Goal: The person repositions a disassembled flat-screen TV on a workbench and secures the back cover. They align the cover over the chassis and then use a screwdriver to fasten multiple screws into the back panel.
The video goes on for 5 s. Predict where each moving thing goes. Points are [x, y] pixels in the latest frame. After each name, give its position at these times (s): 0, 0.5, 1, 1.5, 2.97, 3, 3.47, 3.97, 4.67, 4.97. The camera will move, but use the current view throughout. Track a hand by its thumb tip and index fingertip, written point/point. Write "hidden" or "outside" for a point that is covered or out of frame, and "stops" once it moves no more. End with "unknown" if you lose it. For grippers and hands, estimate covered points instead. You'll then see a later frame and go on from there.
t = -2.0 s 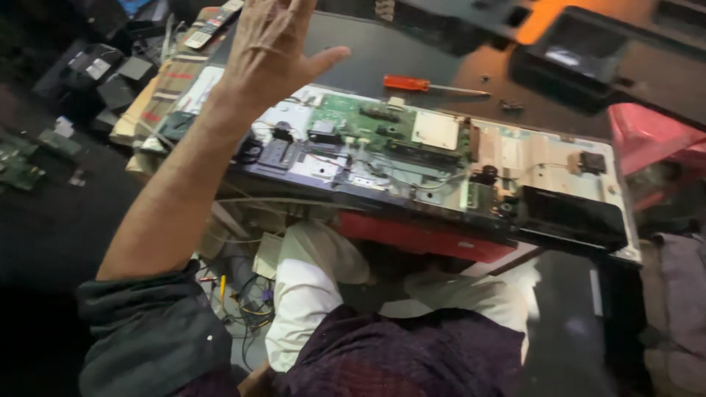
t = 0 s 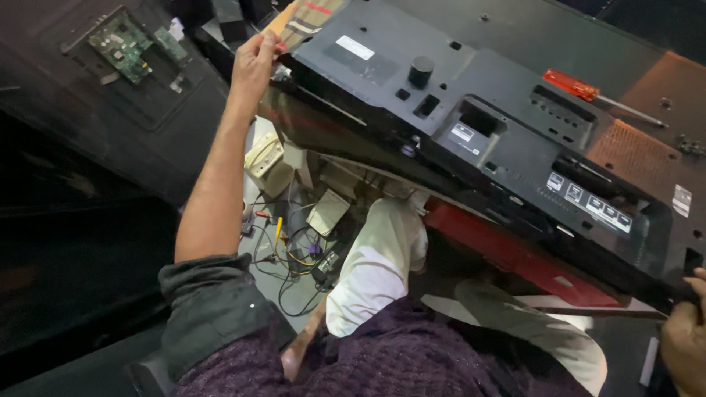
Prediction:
left hand: [277, 22]/[290, 36] [332, 18]/[312, 40] [358, 5]/[320, 29] [341, 24]/[312, 53] [348, 25]/[324, 51] [347, 24]/[322, 51] [342, 29]/[318, 55] [356, 32]/[326, 59] [346, 34]/[323, 55] [345, 32]/[320, 57]

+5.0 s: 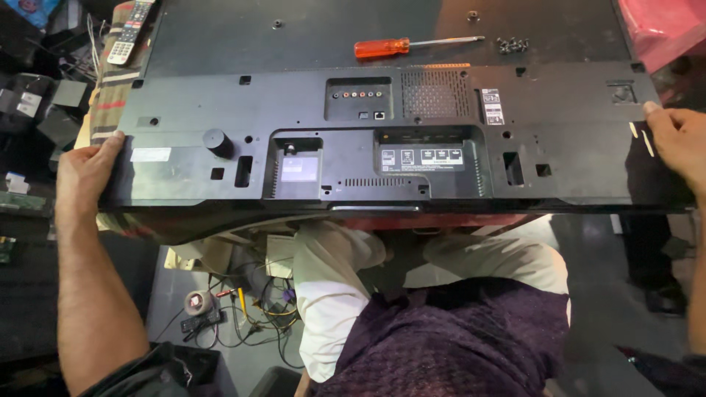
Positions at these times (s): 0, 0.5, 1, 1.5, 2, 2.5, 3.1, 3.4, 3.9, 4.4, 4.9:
black plastic TV back cover: [362, 137] [365, 135] [364, 140] [361, 140] [365, 137] [365, 131] [369, 134] [378, 132] [375, 134] [372, 133] [380, 131]
left hand: [126, 123]/[125, 153] [144, 110]/[128, 107] [269, 89]/[251, 66] [244, 86]/[239, 75] [222, 215]/[180, 173] [212, 209]/[183, 178] [185, 195]/[178, 156] [171, 196]/[152, 156] [178, 201]/[139, 164] [160, 204]/[125, 165] [161, 210]/[124, 158]
right hand: [645, 102]/[639, 132] [635, 98]/[645, 118] [519, 107]/[530, 82] [526, 118]/[536, 104] [524, 208]/[556, 171] [529, 196]/[557, 166] [422, 214]/[435, 174] [327, 193]/[308, 160] [331, 207]/[309, 160] [348, 212]/[351, 138] [316, 122]/[315, 78]

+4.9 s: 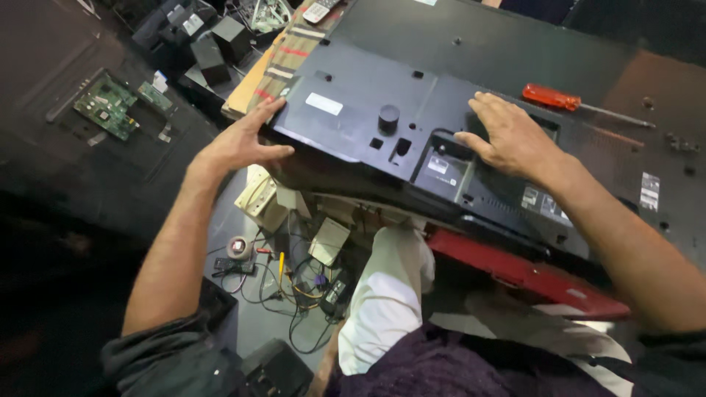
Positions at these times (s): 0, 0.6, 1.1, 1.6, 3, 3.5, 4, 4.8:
black plastic TV back cover: [518, 171] [511, 168] [515, 165] [522, 178] [503, 171] [487, 162] [434, 145] [415, 134]
left hand: [289, 153]/[283, 98] [306, 105]/[301, 81] [318, 91]/[304, 70] [331, 73]/[322, 56] [296, 96]/[298, 82] [294, 146]/[282, 100] [297, 155]/[279, 114] [278, 144]/[270, 127]
right hand: [459, 138]/[474, 100] [445, 120]/[458, 82] [447, 109]/[459, 75] [436, 81]/[435, 75] [434, 90]/[430, 79] [392, 84]/[393, 69] [353, 105]/[359, 77] [316, 146]/[296, 96]

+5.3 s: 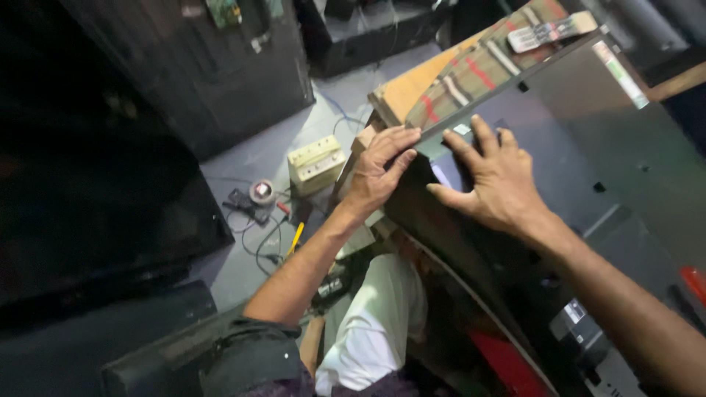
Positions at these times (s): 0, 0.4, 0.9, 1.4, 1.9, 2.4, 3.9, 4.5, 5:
black plastic TV back cover: [596, 303] [624, 332] [646, 365] [638, 361] [639, 366] [610, 335] [624, 345] [633, 352] [643, 355]
left hand: [413, 153]/[417, 134] [407, 140]/[412, 134] [462, 162]/[448, 131] [468, 147]/[449, 110] [463, 187]/[460, 141] outside/[624, 387] [620, 378]/[678, 323] [628, 394]/[673, 328] outside/[704, 347]
right hand: [435, 193]/[449, 132] [446, 219]/[478, 139] [524, 299]/[582, 219] [567, 370]/[612, 319] outside outside outside outside outside

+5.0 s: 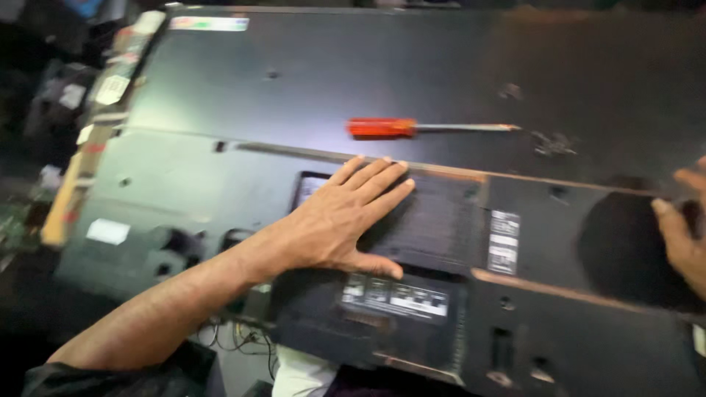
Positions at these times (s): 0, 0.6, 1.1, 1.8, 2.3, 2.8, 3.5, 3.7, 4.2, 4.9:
black plastic TV back cover: [336, 254] [383, 231] [359, 217] [337, 219] [303, 213] [288, 195] [310, 208] [338, 242] [373, 235] [343, 236]
left hand: [397, 278]/[405, 181] [114, 177]/[124, 165] [129, 184]/[134, 165] [114, 192]/[122, 177] [107, 260]/[88, 235] [110, 257]/[88, 238] [110, 241]/[122, 232] [97, 246]/[110, 237] [154, 244]/[123, 213] [156, 230]/[134, 203]
right hand: [656, 200]/[680, 176] [263, 150]/[262, 131] [196, 154]/[188, 123] [172, 155]/[159, 119] [163, 163]/[151, 137] [146, 199]/[151, 150] [145, 193]/[144, 147] [132, 200]/[142, 149] [266, 204]/[273, 152] [443, 121]/[445, 100]

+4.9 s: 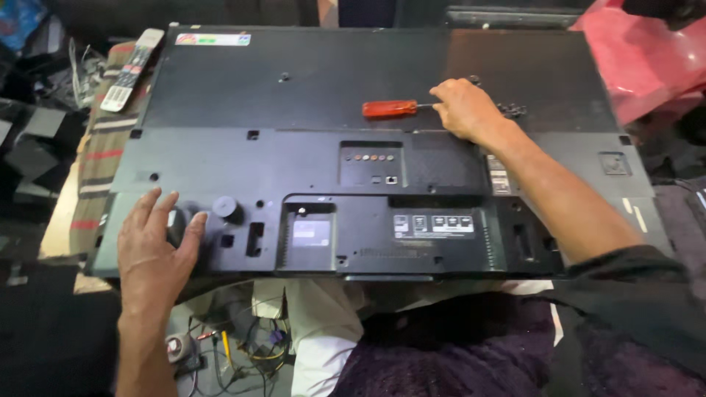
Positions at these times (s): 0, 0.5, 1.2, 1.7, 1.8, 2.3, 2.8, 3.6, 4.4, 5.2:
orange-handled screwdriver: [420, 107] [423, 72] [551, 60] [563, 51] [573, 45] [580, 43] [598, 39] [612, 43] [601, 74] [581, 84]
small black screw: hidden hidden hidden [493, 108] [490, 106] [486, 107] [489, 96] [499, 88] [516, 144] [515, 146]
left hand: [201, 217]/[174, 194] outside [468, 90]/[472, 96] [470, 88]/[475, 92] [471, 90]/[480, 91] [479, 112]/[491, 110] [489, 84]/[493, 92] [496, 78]/[504, 89] [500, 158]/[494, 151] [504, 157]/[498, 147]
right hand: [431, 107]/[429, 93] [436, 75]/[437, 72] [540, 72]/[541, 68] [546, 65]/[548, 60] [553, 57]/[555, 52] [557, 55]/[561, 51] [569, 50]/[576, 47] [584, 49]/[584, 45] [578, 90]/[578, 88] [561, 100]/[560, 96]

